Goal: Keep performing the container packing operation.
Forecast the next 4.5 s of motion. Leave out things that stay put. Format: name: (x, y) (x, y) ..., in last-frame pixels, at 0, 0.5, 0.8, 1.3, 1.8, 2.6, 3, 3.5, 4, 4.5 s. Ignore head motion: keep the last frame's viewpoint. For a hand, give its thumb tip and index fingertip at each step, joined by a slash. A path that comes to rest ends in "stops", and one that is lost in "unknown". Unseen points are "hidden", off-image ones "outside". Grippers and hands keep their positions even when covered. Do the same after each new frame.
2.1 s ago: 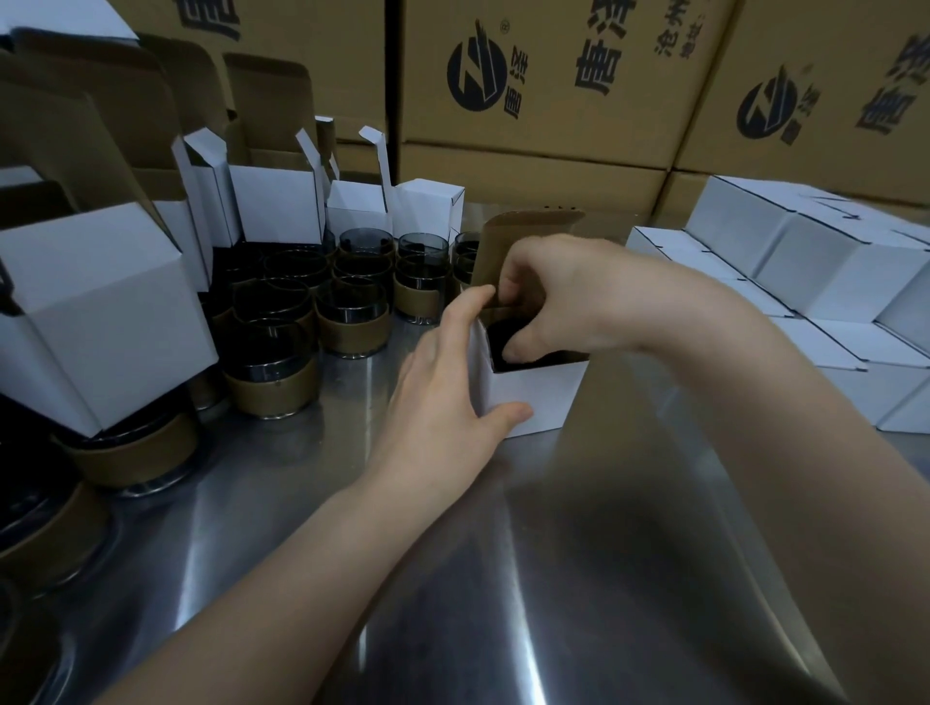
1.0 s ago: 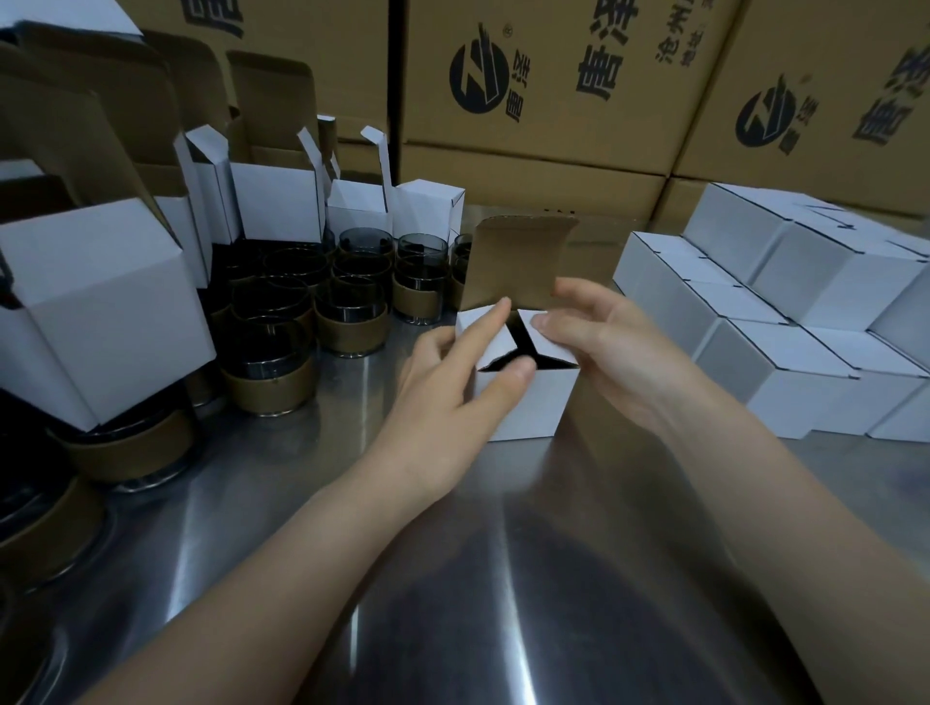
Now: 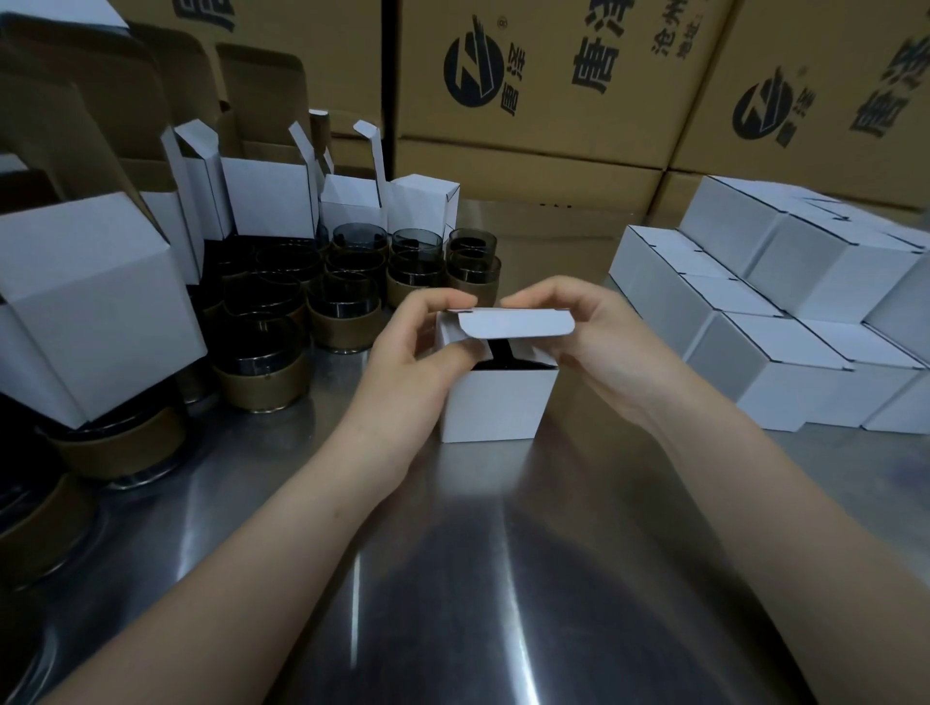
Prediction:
white cardboard box: (497, 376) (496, 376) (494, 375) (497, 375) (496, 377) (498, 378) (498, 377) (497, 376) (505, 370) (588, 357)
left hand: (482, 341)/(483, 301) (440, 330)/(482, 316) (532, 375)/(482, 324) (509, 347)/(484, 314) (507, 347)/(485, 312) (509, 358)/(488, 315) (509, 365)/(490, 313) (514, 365)/(489, 309) (539, 397)/(479, 295) (610, 413)/(559, 281)
right hand: (521, 336)/(504, 312) (530, 317)/(499, 322) (527, 396)/(495, 313) (526, 353)/(497, 308) (525, 374)/(499, 314) (528, 353)/(498, 317) (516, 361)/(493, 315) (517, 362)/(515, 327) (533, 341)/(529, 335) (616, 369)/(626, 311)

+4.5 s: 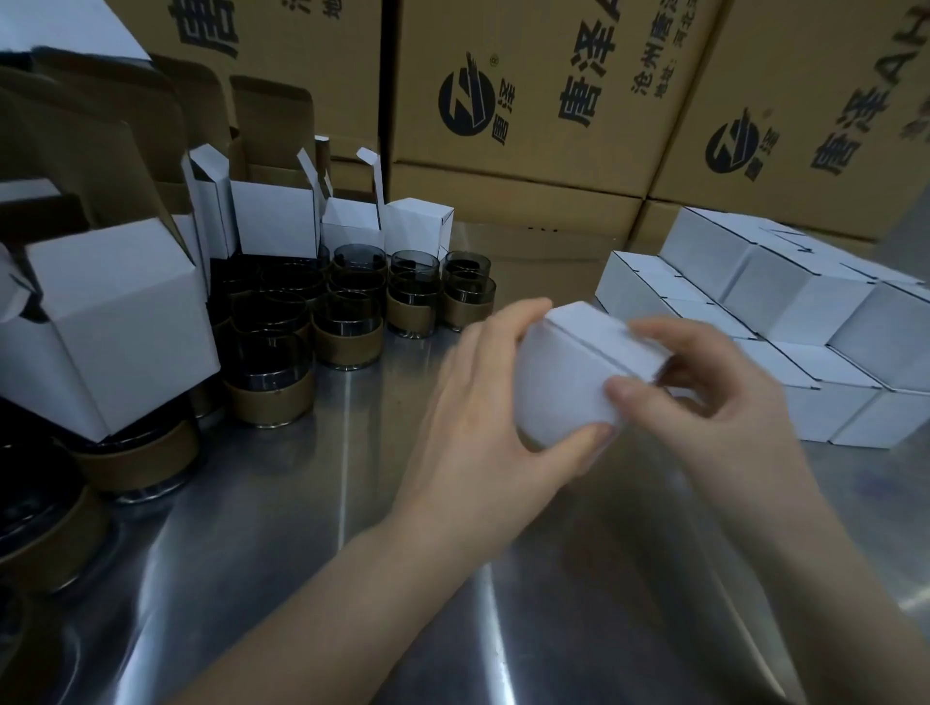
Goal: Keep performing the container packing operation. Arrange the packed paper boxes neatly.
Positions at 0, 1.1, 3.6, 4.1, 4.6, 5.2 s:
white cardboard box: (581, 375) hidden (839, 326) stops
white cardboard box: (109, 324) (109, 324) (151, 316) (226, 295) (426, 251) (479, 337)

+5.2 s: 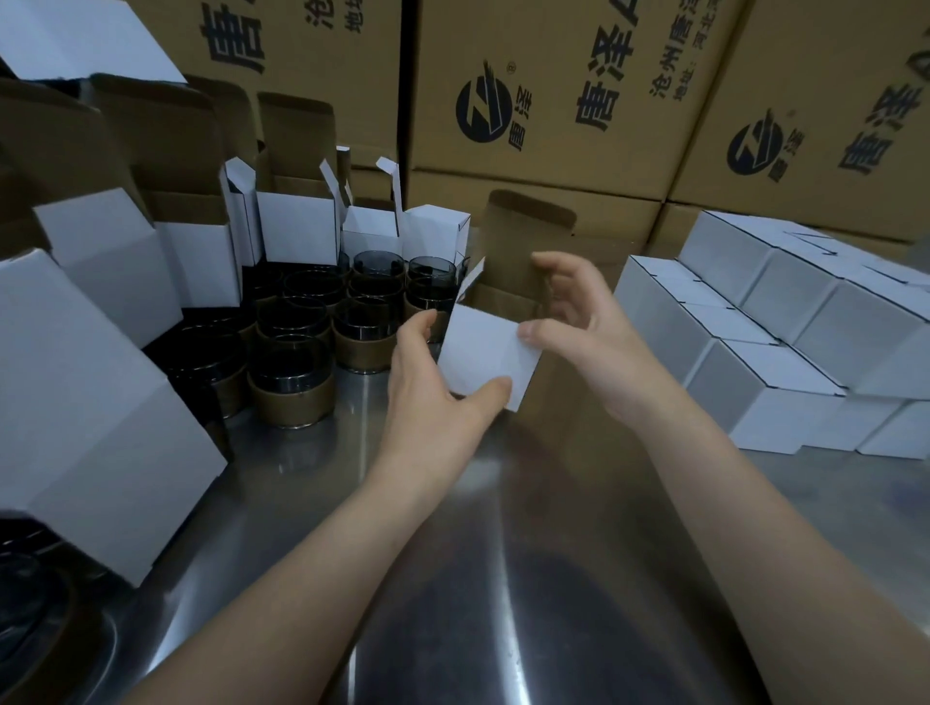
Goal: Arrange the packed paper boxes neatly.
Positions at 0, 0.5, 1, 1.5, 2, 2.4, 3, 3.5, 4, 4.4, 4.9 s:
white cardboard box: (494, 342) (473, 372) (450, 361) (453, 362) (450, 362) (451, 361) (472, 371) (483, 376) stops
glass cup with brown sleeve: (480, 306) (480, 306) (480, 306) (487, 297) (523, 281) (567, 285) (493, 277) (497, 294) (495, 312) (484, 325) (477, 344)
left hand: (503, 378)/(445, 308) (514, 382)/(421, 299) (487, 374)/(402, 285) (486, 378)/(415, 285) (485, 376)/(411, 289) (486, 376)/(410, 287) (508, 384)/(431, 290) (513, 386)/(439, 291) (515, 387)/(436, 293) (516, 392)/(443, 296) (515, 391)/(445, 295)
right hand: (518, 331)/(523, 261) (508, 322)/(510, 286) (488, 319)/(520, 281) (466, 298)/(503, 285) (535, 278)/(543, 270) (585, 254)/(559, 262) (496, 288)/(500, 229) (484, 297)/(498, 238) (481, 333)/(505, 263) (466, 343)/(482, 292) (475, 361)/(485, 332)

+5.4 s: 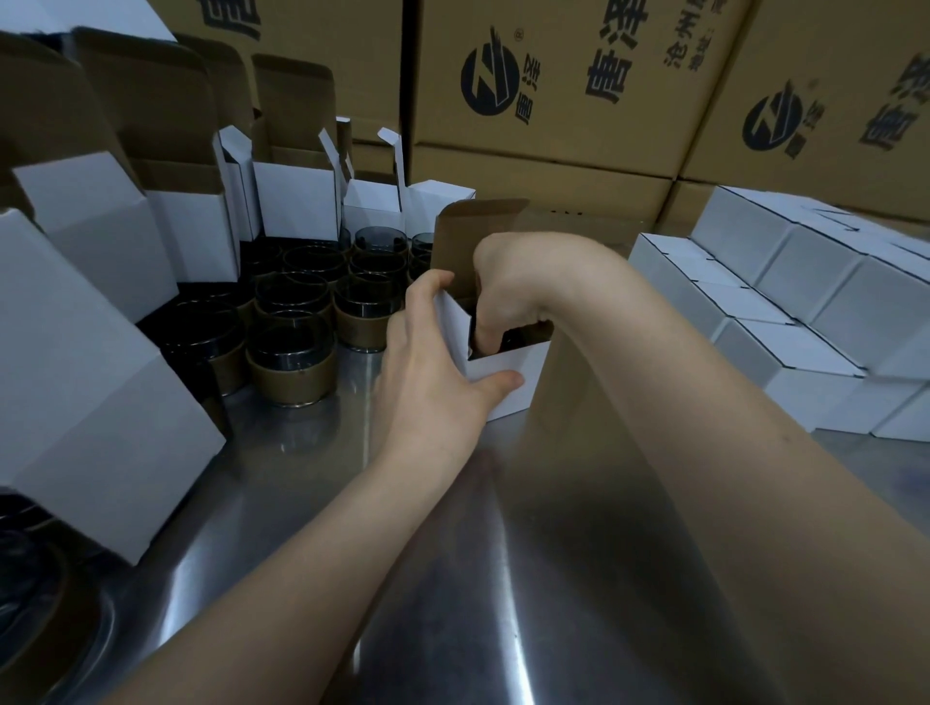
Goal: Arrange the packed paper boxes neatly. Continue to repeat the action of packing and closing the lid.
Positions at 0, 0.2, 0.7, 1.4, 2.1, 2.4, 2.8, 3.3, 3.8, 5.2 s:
left hand: (522, 370)/(451, 268) (523, 370)/(452, 267) (521, 367)/(459, 266) (467, 318)/(490, 285) (478, 320)/(475, 299) (441, 322)/(475, 306) (527, 355)/(473, 307) (504, 328)/(487, 304) (516, 338)/(488, 311) (503, 336)/(474, 289)
right hand: (485, 343)/(501, 315) (483, 342)/(498, 310) (533, 246)/(505, 246) (502, 311)/(507, 281) (519, 315)/(491, 297) (533, 313)/(495, 304) (526, 376)/(499, 308) (525, 344)/(503, 300) (525, 337)/(505, 309) (512, 347)/(489, 315)

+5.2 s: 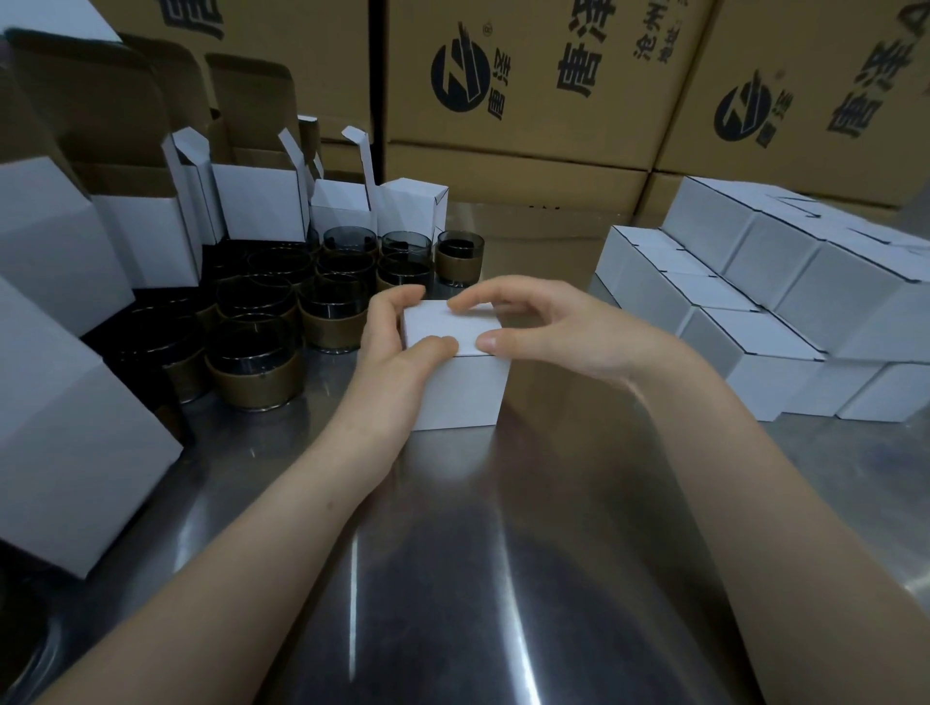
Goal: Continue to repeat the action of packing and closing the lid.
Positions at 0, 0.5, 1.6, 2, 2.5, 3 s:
white cardboard box: (456, 365) (456, 356) (630, 187) (647, 195) (648, 208) (644, 206)
left hand: (464, 332)/(435, 286) (412, 285)/(425, 297) (545, 433)/(560, 441) (543, 433)/(557, 434) (537, 432)/(555, 436) (535, 430)/(550, 435)
right hand: (475, 343)/(450, 312) (414, 359)/(460, 330) (630, 166)/(659, 145) (635, 186)/(664, 165) (654, 195)/(682, 182) (638, 195)/(663, 189)

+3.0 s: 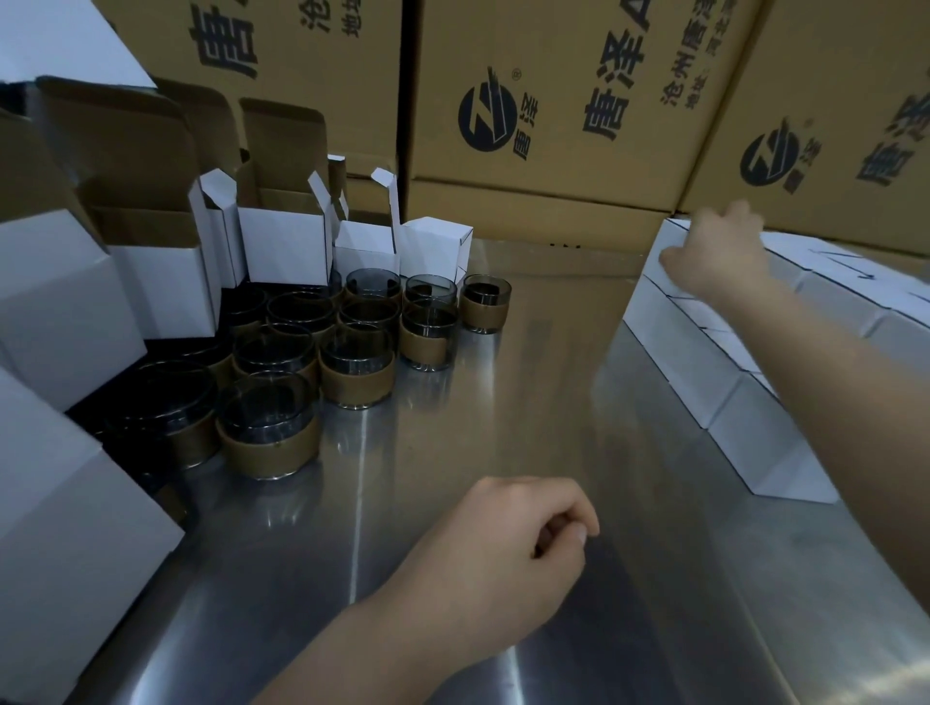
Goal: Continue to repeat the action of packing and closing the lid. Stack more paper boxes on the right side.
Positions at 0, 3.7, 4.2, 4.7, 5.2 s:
white cardboard box: (680, 257) (712, 266) stops
white cardboard box: (67, 526) (379, 226) (543, 299) (521, 421) (431, 390)
glass cup with brown sleeve: (427, 336) (427, 336) (427, 336) (458, 351) (485, 364)
left hand: (580, 522)/(597, 527) (514, 447)/(533, 424) (407, 367)/(395, 316) (508, 390)/(512, 330) (373, 317)/(394, 333)
right hand: (677, 247)/(702, 242) (406, 273)/(464, 207) (578, 259)/(519, 288) (525, 364)/(513, 419) (476, 382)/(485, 343)

